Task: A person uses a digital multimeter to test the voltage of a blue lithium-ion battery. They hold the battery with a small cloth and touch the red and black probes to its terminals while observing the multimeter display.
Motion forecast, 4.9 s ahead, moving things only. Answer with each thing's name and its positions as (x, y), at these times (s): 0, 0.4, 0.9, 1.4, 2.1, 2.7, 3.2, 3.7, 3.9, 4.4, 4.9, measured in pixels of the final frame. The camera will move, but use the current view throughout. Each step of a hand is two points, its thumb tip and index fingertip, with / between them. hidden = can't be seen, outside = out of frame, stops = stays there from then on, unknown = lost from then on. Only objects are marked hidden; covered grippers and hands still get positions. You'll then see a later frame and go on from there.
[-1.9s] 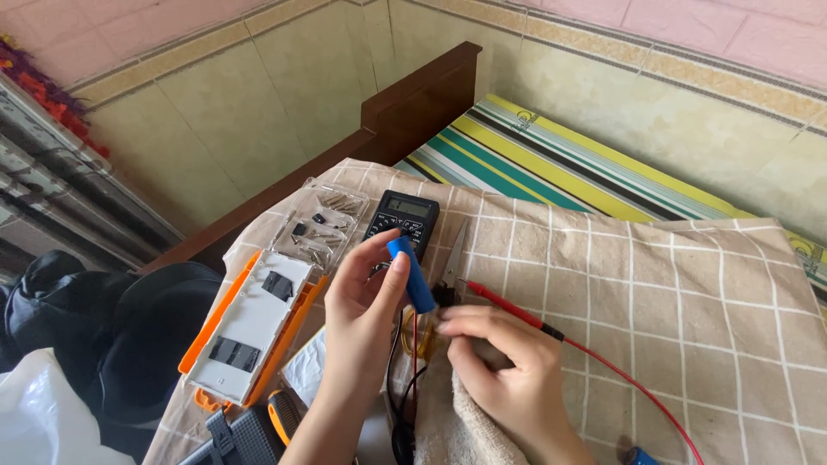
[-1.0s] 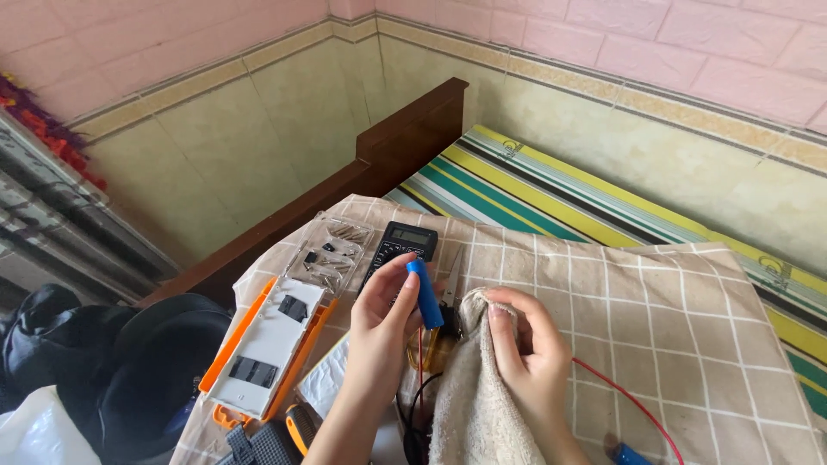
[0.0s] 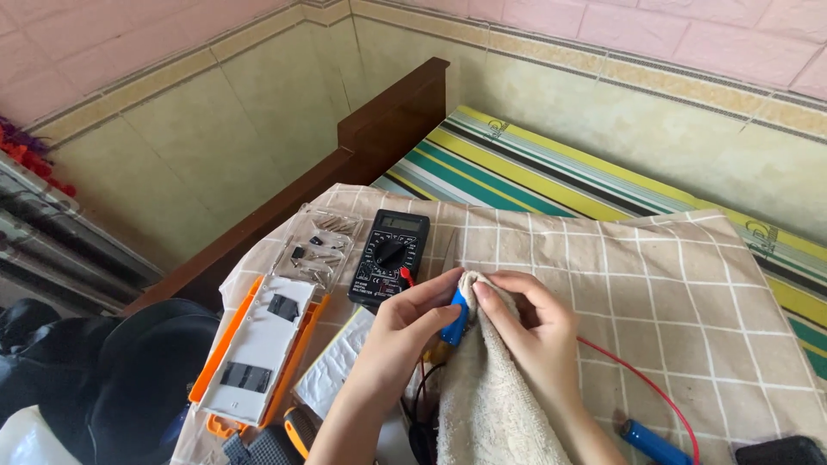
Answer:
blue cylindrical battery: (456, 316) (446, 284) (456, 299) (454, 296) (449, 286) (436, 277) (468, 306) (428, 274) (433, 274) (469, 304) (469, 301)
beige towel: (491, 387) (483, 390) (488, 386) (480, 395) (497, 386) (495, 385) (495, 387) (485, 404) (487, 398) (495, 389) (495, 390)
left hand: (458, 311)/(464, 270) (441, 295)/(437, 251) (440, 290)/(464, 273) (439, 287)/(459, 264) (428, 275)/(452, 258) (421, 282)/(438, 252) (472, 317)/(475, 284) (427, 285)/(419, 253) (428, 285)/(417, 246) (467, 317)/(468, 275) (467, 316)/(467, 272)
right hand: (479, 296)/(479, 286) (453, 319)/(450, 289) (479, 301)/(481, 283) (469, 316)/(463, 305) (495, 293)/(499, 279) (494, 296)/(498, 280) (489, 296)/(487, 284) (467, 318)/(455, 312) (475, 306)/(469, 298) (490, 296)/(488, 285) (492, 297)/(488, 286)

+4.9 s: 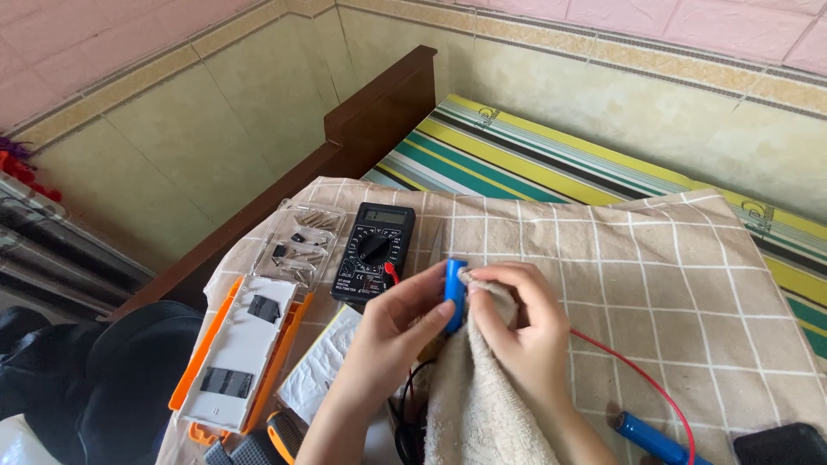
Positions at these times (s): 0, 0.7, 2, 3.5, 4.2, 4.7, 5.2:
blue cylindrical battery: (455, 294) (465, 296) (435, 296) (430, 299) (445, 299) (445, 270) (457, 280)
beige towel: (482, 387) (489, 387) (473, 398) (472, 400) (475, 393) (485, 393) (501, 408)
left hand: (452, 310)/(453, 265) (461, 318)/(460, 272) (446, 309)/(429, 253) (452, 300)/(441, 279) (462, 315)/(452, 269) (450, 307)/(459, 285) (462, 318)/(465, 284)
right hand: (477, 290)/(473, 279) (488, 288)/(489, 271) (465, 298)/(464, 284) (474, 306)/(463, 283) (477, 293)/(469, 271) (481, 286)/(483, 266) (495, 273)/(502, 254)

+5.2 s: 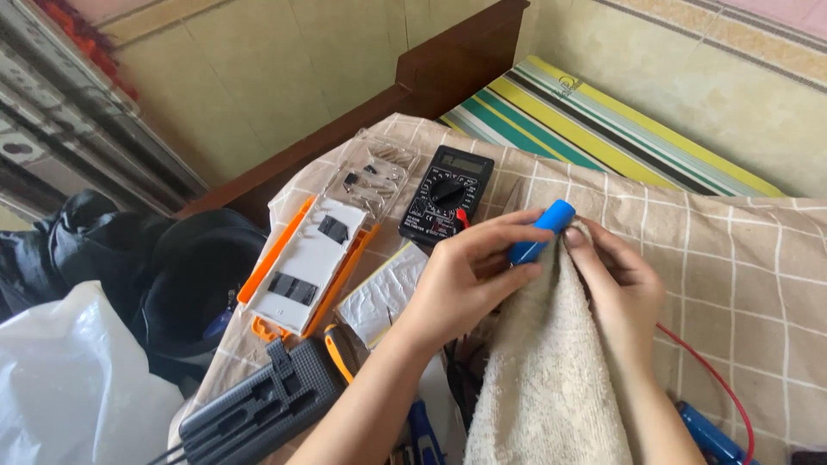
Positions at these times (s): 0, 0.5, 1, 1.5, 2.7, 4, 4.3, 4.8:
blue cylindrical battery: (541, 232) (534, 232) (514, 224) (510, 225) (520, 245) (484, 214) (490, 218) (505, 241)
beige towel: (547, 368) (543, 394) (534, 394) (537, 402) (535, 396) (530, 388) stops
left hand: (538, 271)/(550, 239) (532, 264)/(533, 207) (515, 245)/(509, 191) (514, 240)/(505, 187) (518, 249)/(521, 205) (479, 213)/(463, 185) (482, 218)/(467, 188) (501, 232)/(506, 189)
right hand: (572, 237)/(580, 221) (552, 244)/(569, 213) (531, 256)/(538, 237) (535, 263)/(531, 255) (540, 264)/(534, 262) (518, 263)/(530, 256) (522, 264)/(531, 246) (524, 256)/(526, 234)

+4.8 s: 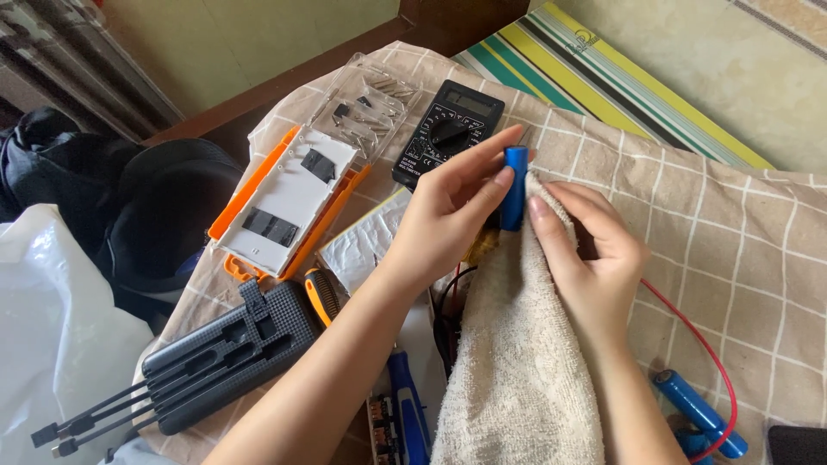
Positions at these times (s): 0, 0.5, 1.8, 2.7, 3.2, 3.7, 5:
blue cylindrical battery: (513, 189) (526, 201) (515, 181) (500, 177) (501, 176) hidden (544, 207)
left hand: (510, 177)/(520, 129) (527, 194)/(542, 148) (518, 182)/(505, 172) (514, 170)/(489, 179) (514, 169)/(503, 183) (519, 175)/(463, 218) (547, 213)/(557, 197)
right hand: (533, 205)/(537, 182) (539, 204)/(552, 166) (527, 210)/(547, 178) (549, 213)/(540, 197) (531, 217)/(536, 177) (519, 218)/(558, 168) (585, 203)/(574, 194)

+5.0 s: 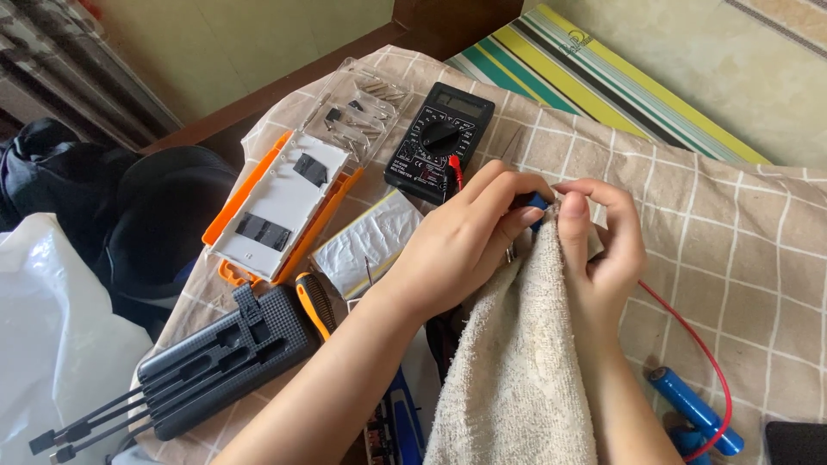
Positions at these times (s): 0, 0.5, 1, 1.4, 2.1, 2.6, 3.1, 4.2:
blue cylindrical battery: (532, 207) (501, 184) hidden hidden (516, 193) (516, 182) hidden (520, 187)
left hand: (534, 212)/(545, 196) (501, 180)/(493, 165) (499, 172)/(453, 212) (493, 167)/(443, 216) (504, 183)/(523, 174) (514, 188)/(525, 171) (507, 179)/(479, 200) (513, 194)/(519, 171)
right hand: (573, 201)/(563, 193) (490, 234)/(531, 192) (477, 252)/(502, 197) (480, 242)/(494, 196) (530, 210)/(524, 190) (515, 215)/(535, 176) (502, 228)/(518, 184) (539, 205)/(533, 196)

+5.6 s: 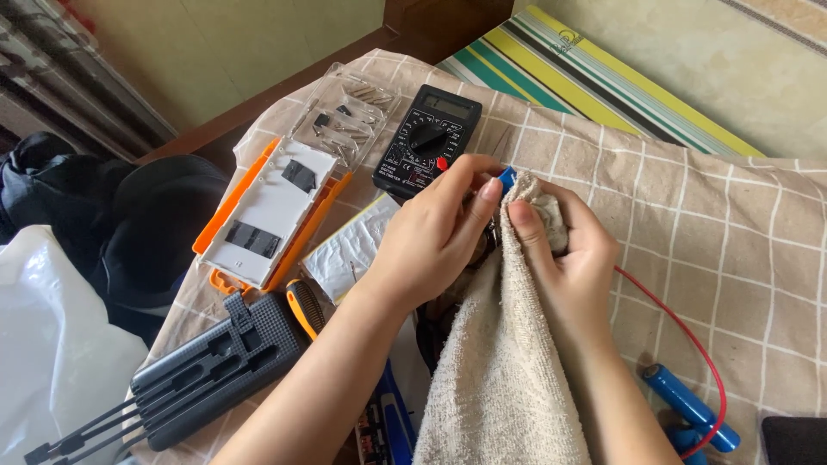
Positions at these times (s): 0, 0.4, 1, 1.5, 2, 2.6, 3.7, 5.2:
left hand: (496, 186)/(501, 172) (498, 190)/(503, 179) (505, 199)/(497, 209) (488, 179)/(464, 212) (484, 175)/(456, 216) (505, 193)/(514, 178) (492, 181)/(462, 220) (509, 191)/(485, 230)
right hand: (512, 214)/(516, 191) (525, 210)/(519, 207) (525, 205)/(547, 264) (488, 225)/(502, 180) (489, 223)/(503, 182) (532, 201)/(525, 208) (481, 232)/(496, 185) (537, 191)/(537, 224)

